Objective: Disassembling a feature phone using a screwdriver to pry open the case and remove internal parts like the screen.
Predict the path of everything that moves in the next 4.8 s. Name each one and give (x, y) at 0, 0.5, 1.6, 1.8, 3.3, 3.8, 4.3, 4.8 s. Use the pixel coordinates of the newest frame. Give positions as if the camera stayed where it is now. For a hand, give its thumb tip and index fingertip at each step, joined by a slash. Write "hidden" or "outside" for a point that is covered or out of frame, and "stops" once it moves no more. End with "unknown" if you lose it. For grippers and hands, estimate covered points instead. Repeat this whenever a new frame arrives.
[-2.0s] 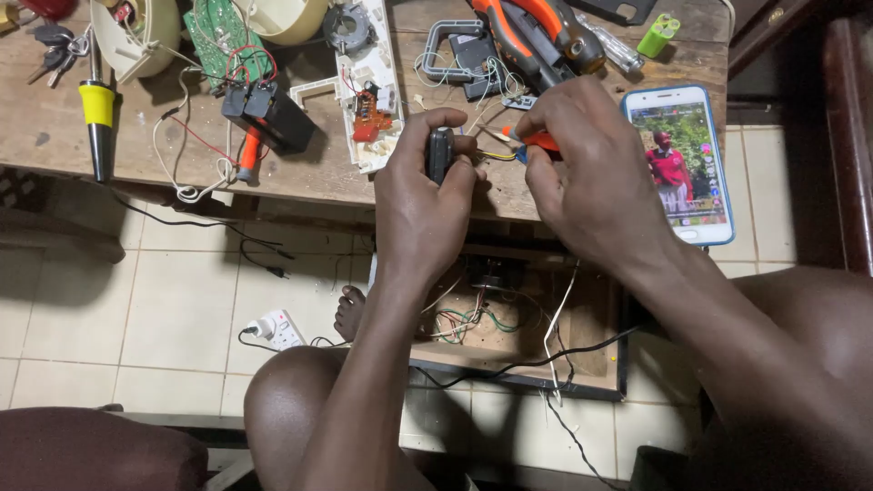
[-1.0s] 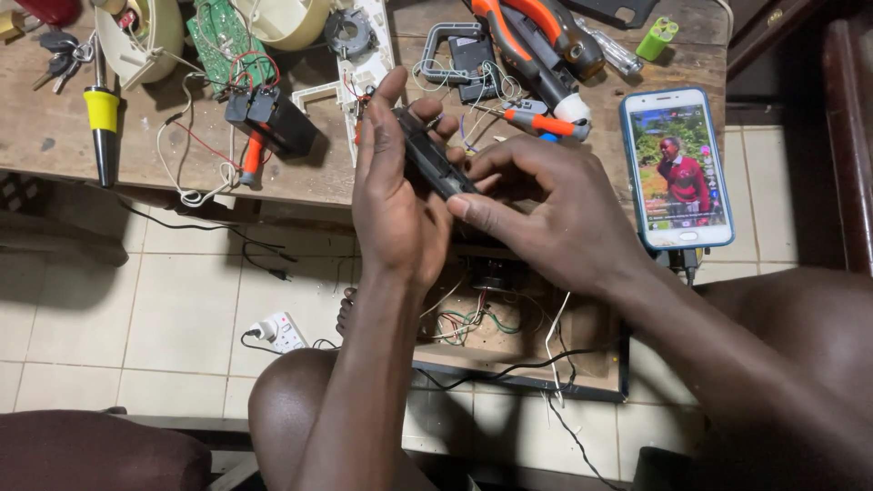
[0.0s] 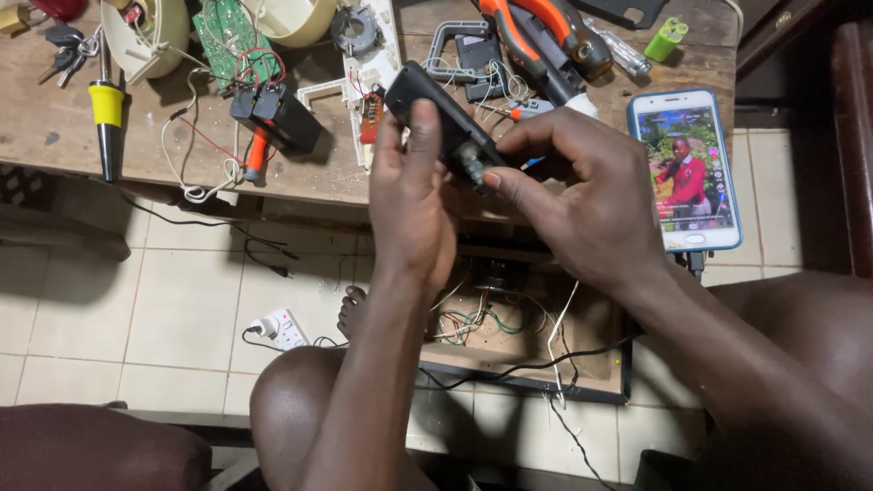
black phone back housing: (445, 127) (444, 131) (457, 135) (461, 133) (481, 140) (459, 171) (458, 169) (456, 162)
phone front housing with keypad: (458, 123) (457, 128) (475, 137) (480, 136) (510, 161) (490, 167) (506, 155) (530, 135)
small LCD screen: hidden hidden hidden hidden hidden (476, 134) (490, 125) (515, 105)
left hand: (426, 113)/(431, 98) (437, 120)/(435, 99) (454, 125)/(463, 104) (451, 125)/(469, 108) (502, 136)/(503, 129) (435, 133)/(464, 111) (445, 127)/(498, 105) (471, 136)/(484, 107)
right hand: (487, 173)/(504, 153) (499, 166)/(490, 161) (510, 184)/(494, 173) (515, 184)/(498, 177) (522, 174)/(497, 146) (518, 149)/(502, 123) (523, 152)/(521, 117) (555, 131)/(564, 89)

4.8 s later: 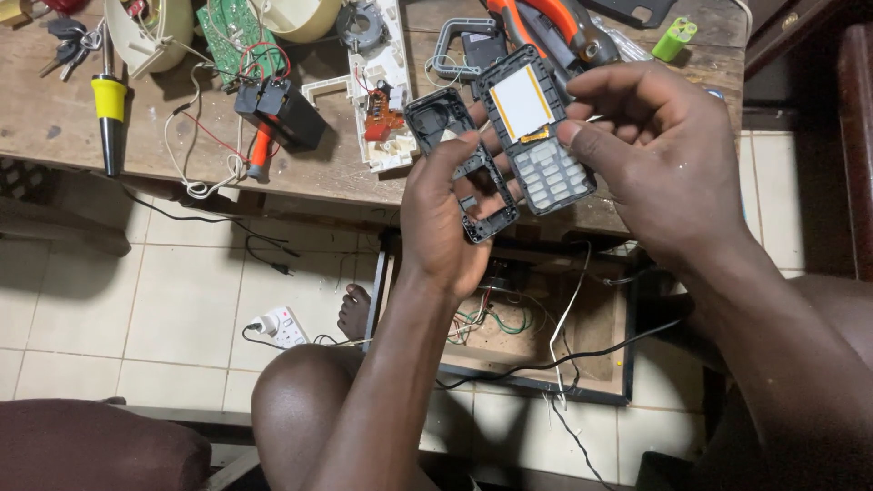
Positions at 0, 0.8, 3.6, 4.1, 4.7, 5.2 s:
black phone back housing: (461, 161) (476, 151) (447, 143) stops
phone front housing with keypad: (536, 134) (548, 152) (519, 140) stops
small LCD screen: (521, 104) (542, 121) (506, 107) stops
left hand: (477, 135)/(490, 105) (530, 158)/(511, 130) (495, 136)/(474, 124) (492, 136)/(473, 124) (489, 132)/(472, 112) (490, 134)/(472, 114)

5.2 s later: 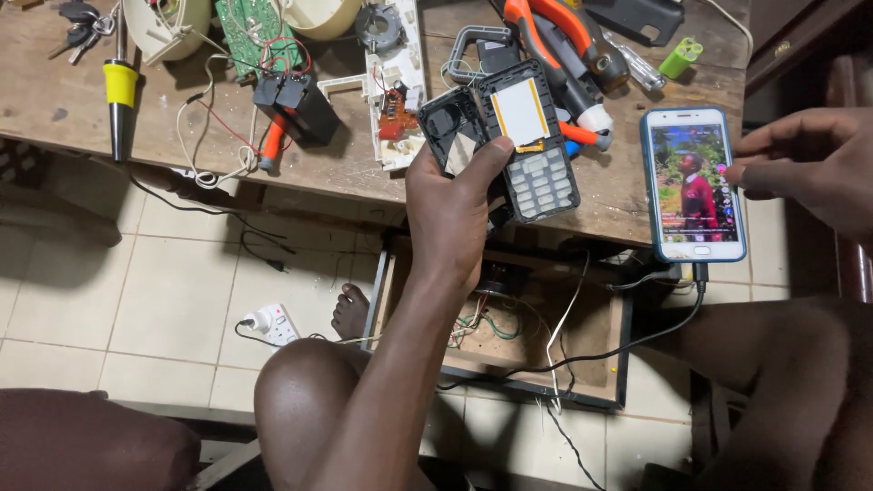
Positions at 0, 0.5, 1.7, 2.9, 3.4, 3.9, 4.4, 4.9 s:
black phone back housing: (460, 143) (461, 144) (487, 154) (505, 164) (501, 163) stops
phone front housing with keypad: (528, 143) (529, 146) (555, 159) (560, 186) (559, 185) (561, 189) (559, 185) (565, 183)
small LCD screen: (520, 112) (521, 114) (549, 129) (558, 149) (556, 149) (557, 153) (557, 149) (561, 140)
left hand: (506, 141)/(486, 122) (507, 144)/(485, 123) (531, 157)/(515, 135) (541, 170)/(532, 156) (539, 168)/(530, 154) (541, 169)/(532, 155) (541, 166)/(528, 153) (546, 162)/(532, 151)
right hand: (726, 174)/(742, 153) (738, 146)/(745, 146) (595, 170)/(600, 132) (574, 187)/(568, 182) (571, 183)/(562, 171) (575, 190)/(567, 182) (574, 187)/(563, 176) (598, 151)/(591, 145)

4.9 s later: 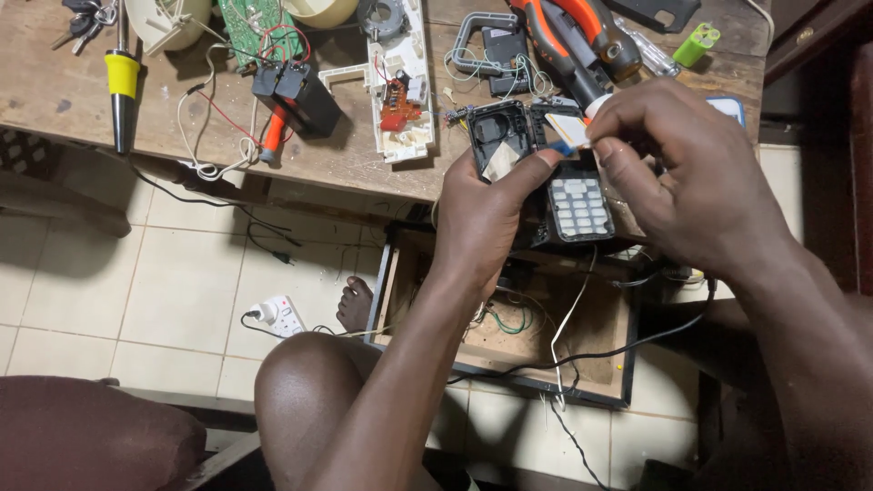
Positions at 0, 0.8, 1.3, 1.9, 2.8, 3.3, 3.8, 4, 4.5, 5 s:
black phone back housing: (502, 153) (473, 139) (463, 130) (430, 103) (461, 90) stops
phone front housing with keypad: (573, 175) (538, 142) (533, 96) stops
small LCD screen: (569, 130) (601, 112) (574, 133) (560, 148) (541, 165) (542, 153) (543, 159) (544, 160) (559, 136) (540, 155)
left hand: (553, 153)/(539, 141) (512, 139)/(443, 115) (478, 124)/(463, 106) (438, 85)/(382, 43) (491, 96)/(486, 63) (559, 147)/(568, 121) (562, 149)/(562, 115) (559, 148)/(554, 115) (548, 152)/(532, 97) (557, 157)/(539, 109)
right hand: (608, 142)/(601, 135) (645, 98)/(650, 95) (615, 122)/(617, 117) (599, 137)/(601, 131) (574, 152)/(576, 151) (583, 148)/(582, 148) (584, 152)/(584, 157) (583, 150)/(585, 159) (599, 135)/(597, 139) (574, 157)/(575, 156)

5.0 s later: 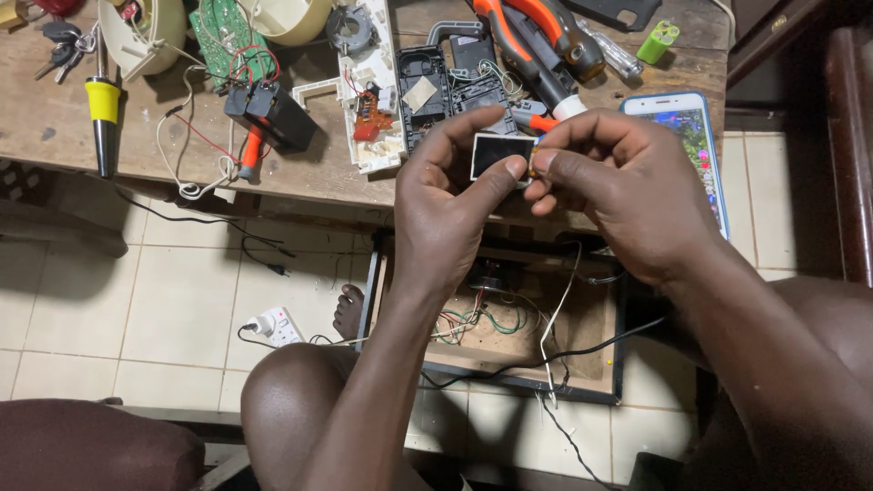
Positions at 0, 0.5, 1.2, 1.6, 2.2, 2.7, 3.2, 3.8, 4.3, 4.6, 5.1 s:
phone front housing with keypad: (483, 100) (483, 100) (483, 100) (483, 100) (483, 100) (488, 137) (488, 139) (464, 136) (506, 154) (514, 160) (517, 166)
small LCD screen: (503, 158) (510, 171) (504, 170) (500, 159) (541, 132) (522, 150) (532, 139) (510, 158) (527, 123) stops
left hand: (518, 160)/(498, 114) (527, 164)/(528, 151) (522, 163)/(521, 147) (510, 160)/(507, 136) (463, 161)/(448, 143) (478, 176)/(462, 148) (488, 178)/(462, 143) (462, 149)/(464, 135) (503, 170)/(498, 124) (510, 170)/(506, 128) (512, 170)/(515, 127)
right hand: (537, 159)/(539, 157) (541, 162)/(544, 165) (534, 167)/(539, 147) (535, 155)/(539, 137) (550, 141)/(568, 140) (536, 160)/(550, 165) (545, 149)/(562, 146) (524, 170)/(545, 165) (564, 133)/(564, 133) (553, 146)/(551, 147) (548, 144)/(548, 147)

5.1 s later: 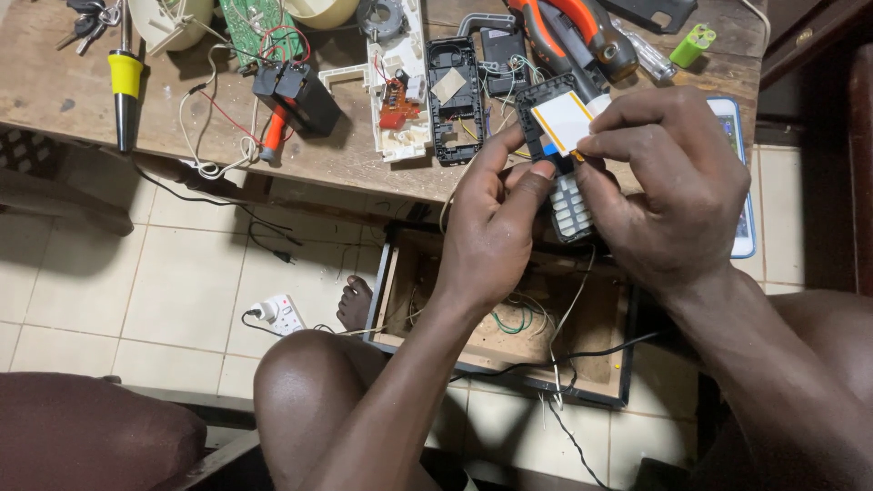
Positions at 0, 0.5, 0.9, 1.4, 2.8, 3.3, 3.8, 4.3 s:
phone front housing with keypad: (562, 161) (557, 162) (545, 162) (546, 162) (567, 183) (550, 168) (552, 172) (561, 173)
small LCD screen: (563, 123) (552, 124) (538, 126) (539, 127) (568, 152) (546, 137) (547, 141) (558, 142)
left hand: (547, 166)/(551, 123) (534, 157)/(543, 124) (516, 148)/(531, 124) (514, 150)/(533, 130) (549, 170)/(567, 160) (535, 160)/(543, 145) (535, 164)/(543, 150) (550, 170)/(555, 141)
right hand: (588, 142)/(590, 144) (568, 146)/(572, 142) (561, 155)/(553, 150) (561, 157)/(550, 153) (587, 136)/(600, 105) (557, 173)/(564, 115) (555, 183)/(556, 123) (570, 150)/(568, 138)

